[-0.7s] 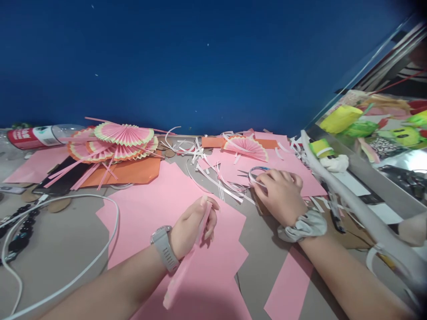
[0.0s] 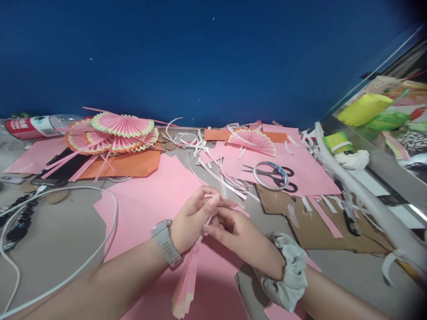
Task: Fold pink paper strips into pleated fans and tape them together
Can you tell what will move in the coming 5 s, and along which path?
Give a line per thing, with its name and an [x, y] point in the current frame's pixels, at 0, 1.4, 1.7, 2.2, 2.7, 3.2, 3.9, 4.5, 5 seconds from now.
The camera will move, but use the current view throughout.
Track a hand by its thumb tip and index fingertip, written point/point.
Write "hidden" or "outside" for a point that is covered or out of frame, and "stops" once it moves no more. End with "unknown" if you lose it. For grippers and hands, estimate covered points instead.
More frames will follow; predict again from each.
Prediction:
pink pleated fan with yellow edge: [193, 256] [224, 220] [223, 221] [224, 224] [224, 226] stops
left hand: [217, 196]/[219, 198] [227, 210]/[238, 217] [225, 214]/[224, 227] [227, 216]/[220, 229] [228, 217]/[219, 230] [226, 223]/[235, 236] [227, 217]/[227, 233] stops
right hand: [202, 224]/[204, 225] [234, 209]/[223, 204] [236, 212]/[222, 209] [234, 213]/[224, 208] [233, 210]/[224, 207] [229, 209]/[227, 212] [232, 215]/[223, 211] [233, 213]/[225, 212] [232, 212]/[226, 215]

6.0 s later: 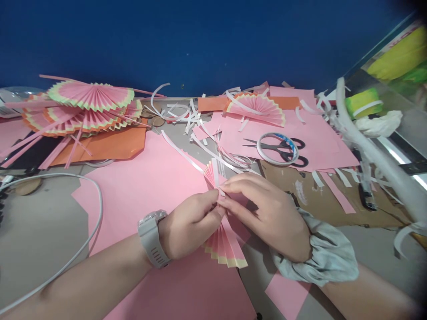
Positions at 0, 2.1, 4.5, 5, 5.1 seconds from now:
pink pleated fan with yellow edge: [222, 213] [223, 206] [234, 194] [232, 200] [233, 201]
left hand: [223, 205]/[220, 218] [234, 207]/[237, 209] [227, 190]/[234, 215] [233, 199]/[230, 223] [233, 203]/[231, 225]

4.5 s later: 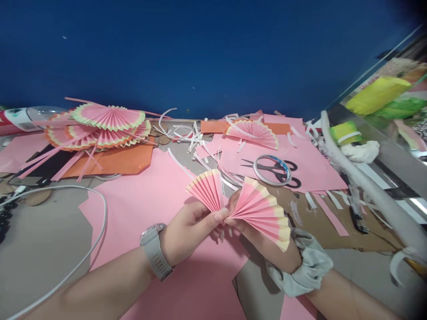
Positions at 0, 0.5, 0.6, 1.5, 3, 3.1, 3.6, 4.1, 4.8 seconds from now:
pink pleated fan with yellow edge: [234, 213] [232, 219] [232, 220] [231, 220] [224, 209] [224, 208] [224, 207] [225, 209] [224, 198]
left hand: [227, 209]/[234, 234] [232, 218]/[230, 242] [233, 222]/[230, 243] [241, 248]/[232, 258] [226, 212]/[230, 240] [225, 212]/[229, 239] [224, 214]/[226, 238] [228, 216]/[226, 243] [227, 216]/[221, 217]

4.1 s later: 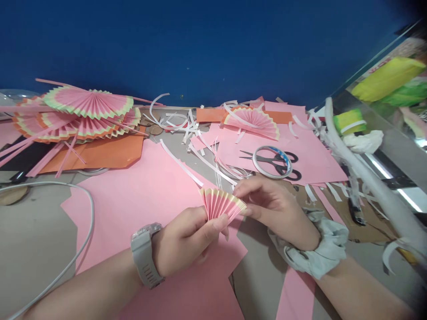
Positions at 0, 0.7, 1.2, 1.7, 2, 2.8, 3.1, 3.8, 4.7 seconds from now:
pink pleated fan with yellow edge: [222, 206] [221, 194] [225, 198] [219, 183] [221, 188] [222, 212] [224, 209] [224, 209] [221, 211]
left hand: [225, 214]/[223, 242] [224, 214]/[217, 213] [218, 216]/[212, 226] [211, 193]/[213, 203] [209, 193]/[205, 212] [209, 196]/[208, 223] [213, 199]/[218, 238] [204, 195]/[208, 229] [206, 193]/[203, 219]
right hand: [237, 207]/[237, 197] [238, 196]/[242, 191] [236, 208]/[232, 171] [244, 189]/[236, 181] [254, 181]/[248, 171] [230, 211]/[225, 213] [231, 208]/[224, 209] [234, 202]/[233, 203] [237, 194]/[239, 196]

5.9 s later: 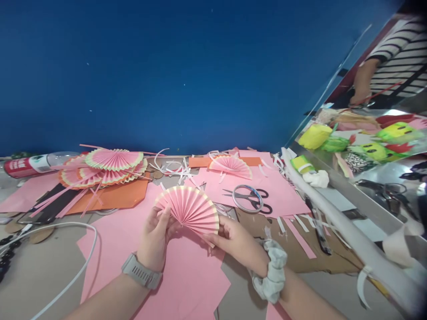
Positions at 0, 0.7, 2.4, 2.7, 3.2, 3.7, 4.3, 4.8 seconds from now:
pink pleated fan with yellow edge: [188, 209] [197, 246] [161, 226] [159, 236] [162, 268] [166, 274] stops
pink pleated fan with orange and yellow edge: [231, 166] [231, 166] hidden hidden [198, 253] [197, 262] [196, 273] [195, 273]
left hand: [172, 207]/[170, 210] [196, 241]/[194, 237] [169, 266]/[174, 233] [165, 265]/[169, 237] [171, 273]/[167, 234] [171, 277]/[174, 238] unknown
right hand: [208, 231]/[207, 228] [227, 210]/[219, 199] unknown

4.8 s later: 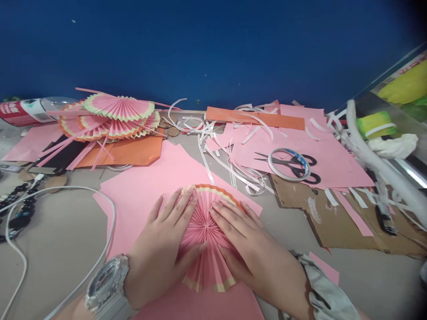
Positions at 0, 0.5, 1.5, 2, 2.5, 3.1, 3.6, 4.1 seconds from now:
white tape roll with blue core: [289, 165] [289, 165] [289, 165] [289, 165] [289, 165] [289, 165] [289, 164] [241, 229]
pink pleated fan with yellow edge: [192, 236] [193, 233] [190, 230] [189, 232] [190, 234] [190, 231] [179, 221] [174, 207]
pink pleated fan with orange and yellow edge: [220, 236] [220, 235] [220, 234] [219, 235] [220, 237] [226, 231] [232, 230] [232, 230]
left hand: [199, 241]/[197, 200] [201, 240]/[189, 193] [211, 246]/[185, 180] [213, 246]/[188, 182] [212, 250]/[196, 185] [197, 244]/[198, 197] [186, 222]/[191, 187] [222, 262]/[229, 244]
right hand: [229, 243]/[210, 212] [227, 241]/[209, 212] [224, 247]/[209, 213] [219, 249]/[208, 212] [225, 245]/[208, 216] [239, 253]/[223, 213] [301, 180]/[294, 172] [267, 253]/[256, 254]

